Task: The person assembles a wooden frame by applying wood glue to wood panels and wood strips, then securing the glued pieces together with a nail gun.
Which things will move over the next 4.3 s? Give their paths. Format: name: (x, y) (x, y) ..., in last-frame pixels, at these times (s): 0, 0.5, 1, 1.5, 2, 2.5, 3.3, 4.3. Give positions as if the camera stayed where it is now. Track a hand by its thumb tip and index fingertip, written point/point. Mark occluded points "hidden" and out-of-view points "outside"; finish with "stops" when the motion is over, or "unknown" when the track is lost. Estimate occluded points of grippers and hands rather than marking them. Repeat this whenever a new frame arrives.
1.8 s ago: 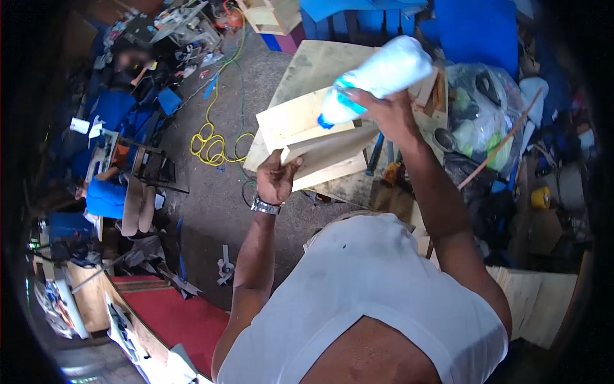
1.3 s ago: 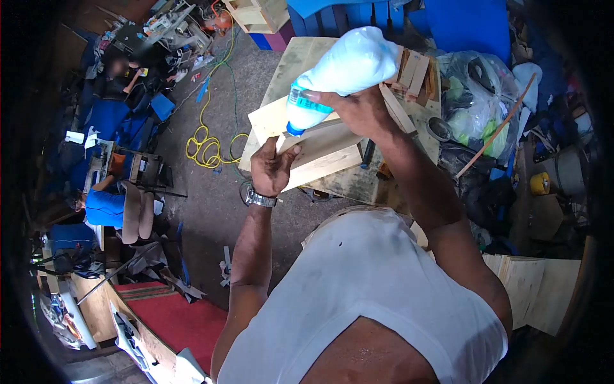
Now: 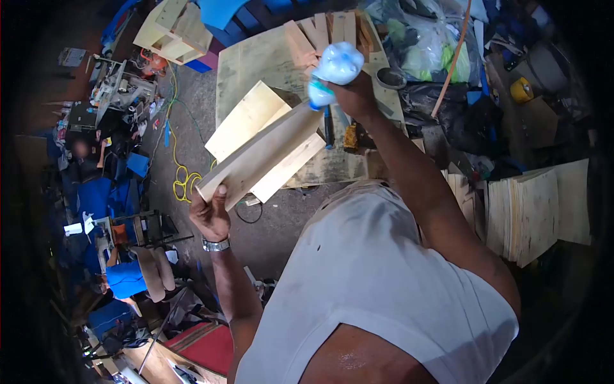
plastic glue bottle with blue cap: (335, 71) (348, 63) (359, 55) (348, 54) (357, 86) (361, 65) stops
narrow plywood panel: (261, 156) (267, 149) (277, 131) (286, 122) (257, 153) (259, 222) (262, 200) (274, 154)
plywood box frame: (257, 125) (257, 125) (257, 125) (257, 125) (257, 125) (257, 125) (239, 118) (250, 132)
left hand: (222, 185)/(213, 176) (219, 185)/(210, 176) (226, 168)/(215, 162) (240, 155)/(233, 153) (214, 203)/(210, 204) (233, 267)/(229, 272) (232, 236)/(232, 235) (256, 181)/(252, 178)
right hand: (319, 83)/(323, 68) (335, 71)/(340, 56) (350, 59)/(356, 45) (339, 58)/(341, 48) (353, 78)/(351, 82) (325, 113)/(327, 116) (256, 78)/(269, 82) (263, 93)/(275, 96)

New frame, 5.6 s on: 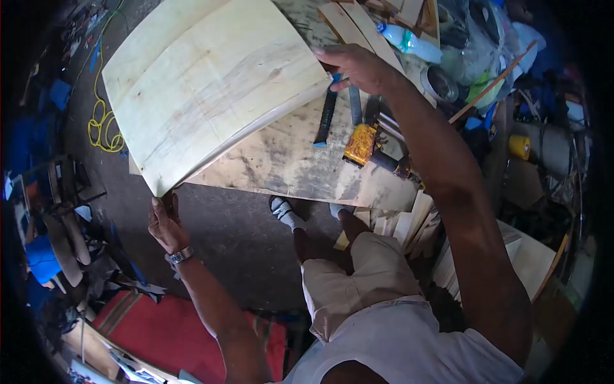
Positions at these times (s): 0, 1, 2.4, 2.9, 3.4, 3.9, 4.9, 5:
narrow plywood panel: (251, 130) (252, 132) (232, 152) (227, 156) (241, 148) (255, 137) (230, 155) (228, 158)
left hand: (155, 200)/(158, 191) (156, 195)/(161, 191) (157, 201)/(161, 195) (160, 201)/(162, 196) (164, 201)/(157, 196) (159, 199)/(159, 197) (157, 198)/(154, 194) (155, 197)/(143, 192)
right hand: (316, 50)/(309, 59) (326, 57)/(313, 58) (331, 76)/(334, 71) (329, 77)/(335, 71) (337, 83)/(336, 73) (339, 105)/(335, 80) (332, 75)/(334, 70) (332, 76)/(334, 71)

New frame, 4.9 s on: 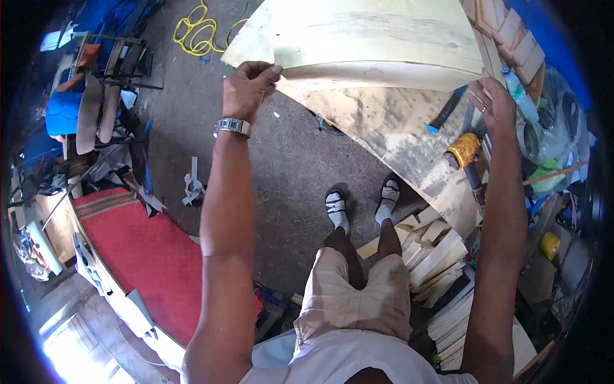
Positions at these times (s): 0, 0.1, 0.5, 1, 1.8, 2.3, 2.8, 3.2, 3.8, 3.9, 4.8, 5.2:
narrow plywood panel: (382, 76) (382, 75) (437, 81) (478, 81) (478, 81) (478, 81) hidden hidden hidden hidden hidden hidden
yellow pneumatic nail gun: (468, 159) (468, 159) (468, 159) (468, 159) (468, 159) (468, 159) (482, 157) (540, 107) (548, 250) (523, 309) (533, 316) (542, 95)
left hand: (276, 67)/(268, 66) (282, 59)/(263, 53) (461, 72)/(465, 32) (481, 83)/(486, 49) (482, 78)/(485, 45) (479, 77)/(488, 48) (465, 76)/(467, 34) (469, 69)/(470, 33) (471, 67)/(472, 34) (472, 66)/(470, 31) (459, 66)/(469, 36) (455, 63)/(467, 32)
right hand: (486, 73)/(481, 73) (485, 74)/(481, 74) (488, 77)/(484, 74) (490, 122)/(484, 117) (487, 79)/(478, 71) (490, 131)/(497, 124) (485, 178)/(493, 170) (539, 124)/(539, 134) (539, 254)/(538, 257) (519, 307)/(516, 310) (523, 324)/(521, 321) (541, 92)/(537, 122)

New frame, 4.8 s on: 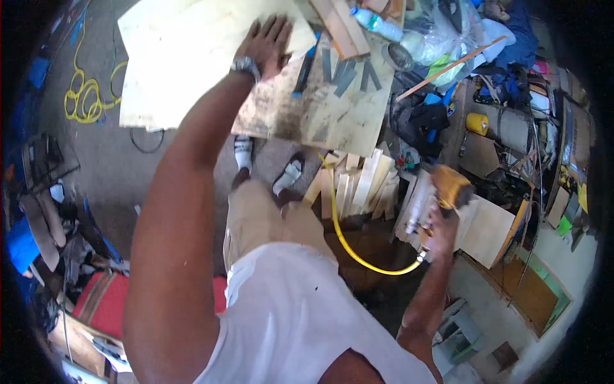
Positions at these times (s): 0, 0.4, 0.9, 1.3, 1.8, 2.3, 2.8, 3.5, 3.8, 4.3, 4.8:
plywood box frame: (206, 50) (206, 50) (206, 50) (206, 50) (206, 50) (206, 50) (191, 44) (195, 45) (199, 45) stops
yellow pneumatic nail gun: (439, 197) (355, 50) (339, 42) (336, 38) (325, 44) (254, 73) (167, 127) (209, 107) (232, 97) (215, 97) (194, 113)
left hand: (286, 51)/(288, 22) (283, 50)/(285, 20) (276, 48)/(283, 19) (274, 48)/(282, 20) (277, 53)/(282, 22) (140, 91)/(143, 97) (159, 94)/(157, 95) stops
right hand: (434, 205)/(435, 203) (348, 48)/(355, 69) (333, 41)/(350, 61) (324, 40)/(348, 60) (313, 47)/(336, 67) (240, 82)/(259, 93) (160, 147)/(173, 148) (192, 124)/(214, 133) (216, 108)/(238, 123) (196, 112)/(220, 114) (180, 129)/(200, 131)

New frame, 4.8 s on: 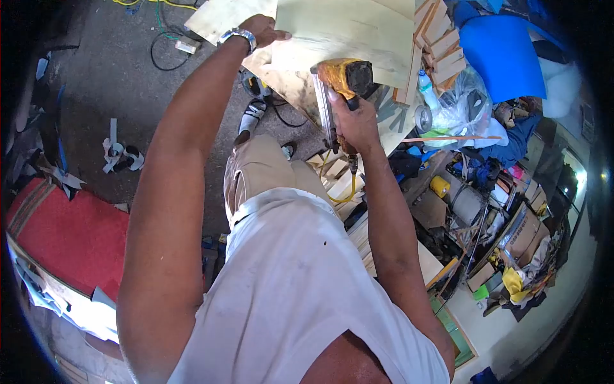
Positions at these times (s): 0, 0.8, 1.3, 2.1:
yellow pneumatic nail gun: (339, 88) (392, 101) (399, 104) (410, 103)
right hand: (332, 94)/(335, 105) (389, 105)/(386, 122) (396, 105)/(395, 119) (406, 103)/(403, 119)

